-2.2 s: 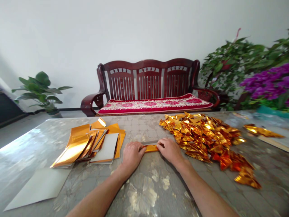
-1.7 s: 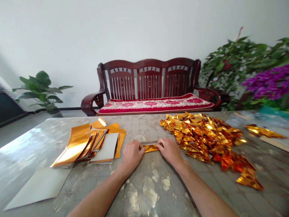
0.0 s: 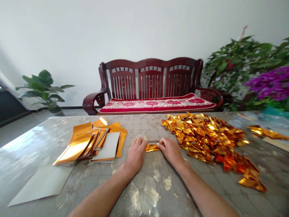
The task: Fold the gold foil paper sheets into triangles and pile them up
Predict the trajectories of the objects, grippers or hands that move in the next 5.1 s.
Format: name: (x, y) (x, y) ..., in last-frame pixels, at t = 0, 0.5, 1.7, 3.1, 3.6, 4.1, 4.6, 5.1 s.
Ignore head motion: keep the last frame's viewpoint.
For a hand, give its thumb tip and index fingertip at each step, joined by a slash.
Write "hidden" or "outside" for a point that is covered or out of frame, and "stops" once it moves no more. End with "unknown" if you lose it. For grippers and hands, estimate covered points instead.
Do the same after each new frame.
left hand: (144, 147)/(147, 146) (148, 151)/(151, 149) (148, 154)/(152, 149) (154, 163)/(152, 149) (147, 165)/(147, 148) (145, 157)/(150, 155) (146, 153)/(148, 154) (148, 151)/(146, 154)
right hand: (158, 145)/(161, 146) (160, 144)/(162, 145) (159, 145)/(158, 147) (155, 145)/(157, 147) (158, 145)/(159, 145) (154, 148)/(155, 149) (150, 149)/(152, 152) (151, 151)/(151, 151)

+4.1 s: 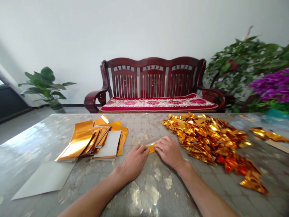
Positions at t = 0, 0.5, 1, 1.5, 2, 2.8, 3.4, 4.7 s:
left hand: (146, 156)/(151, 154) (147, 151)/(149, 153) (149, 150)/(147, 153) (142, 150)/(148, 148) (146, 149)/(146, 151) (143, 149)/(146, 151) (144, 149)/(146, 152) (147, 148)/(145, 150)

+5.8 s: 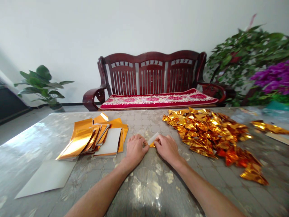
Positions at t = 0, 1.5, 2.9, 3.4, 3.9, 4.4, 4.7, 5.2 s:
gold foil paper sheet with white backing: (151, 142) (155, 143) (157, 147) (157, 148) stops
left hand: (147, 145)/(146, 146) (156, 156)/(155, 156) (158, 154)/(160, 150) stops

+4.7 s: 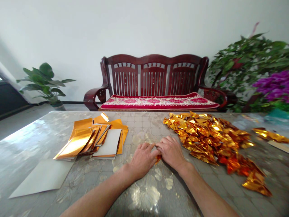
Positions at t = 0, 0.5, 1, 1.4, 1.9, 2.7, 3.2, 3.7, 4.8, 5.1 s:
gold foil paper sheet with white backing: (158, 153) (159, 153) (159, 153) (157, 151) (156, 149) (155, 148) (155, 147) (155, 147) (153, 150) (153, 150)
left hand: (158, 158)/(160, 153) (158, 158)/(160, 153) (158, 159)/(160, 153) (159, 162)/(161, 160) (153, 158)/(154, 157) (154, 160)/(160, 154) (154, 159)/(159, 154) (154, 160)/(158, 157) (151, 167)/(158, 159) (148, 166)/(156, 163)

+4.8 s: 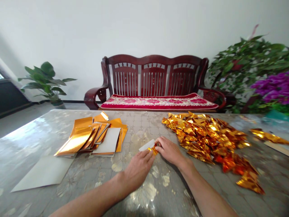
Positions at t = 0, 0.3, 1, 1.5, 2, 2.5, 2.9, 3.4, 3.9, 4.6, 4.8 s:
left hand: (149, 165)/(156, 157) (146, 163)/(154, 161) (151, 162)/(156, 156) (151, 161)/(157, 156) (147, 161)/(154, 160) (150, 162)/(153, 159) (150, 164)/(154, 159) (151, 165)/(156, 156) (149, 165)/(155, 160) (145, 149)/(144, 145) (146, 150)/(144, 144)
right hand: (158, 147)/(156, 144) (157, 147)/(155, 146) (157, 146)/(157, 146) (156, 146)/(156, 143) (156, 146)/(157, 146) (160, 141)/(158, 141) (157, 146)/(156, 144) (155, 147)/(151, 149) (155, 150)/(147, 152) (155, 147)/(151, 139) (156, 148)/(153, 143)

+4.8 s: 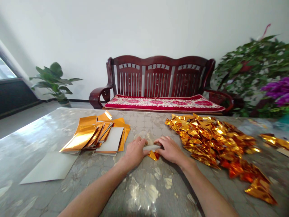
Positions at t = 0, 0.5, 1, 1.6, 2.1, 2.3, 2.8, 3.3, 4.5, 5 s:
gold foil paper sheet with white backing: (153, 152) (154, 155) (154, 155) (154, 155) (155, 156) (155, 156) (155, 157) (154, 158) (155, 152) (154, 145)
left hand: (149, 151)/(147, 144) (150, 154)/(145, 152) (147, 149)/(146, 150) (147, 154)/(146, 155) (148, 158)/(151, 154) (147, 159)/(152, 153) (146, 161)/(151, 156) (152, 155)/(148, 154) (155, 153)/(152, 156) (150, 146)/(151, 148)
right hand: (159, 149)/(155, 145) (161, 151)/(158, 149) (159, 150)/(156, 152) (158, 151)/(155, 153) (161, 151)/(155, 154) (161, 152)/(156, 155) (164, 156)/(160, 159) (158, 157)/(158, 152) (158, 150)/(156, 153) (162, 141)/(160, 139)

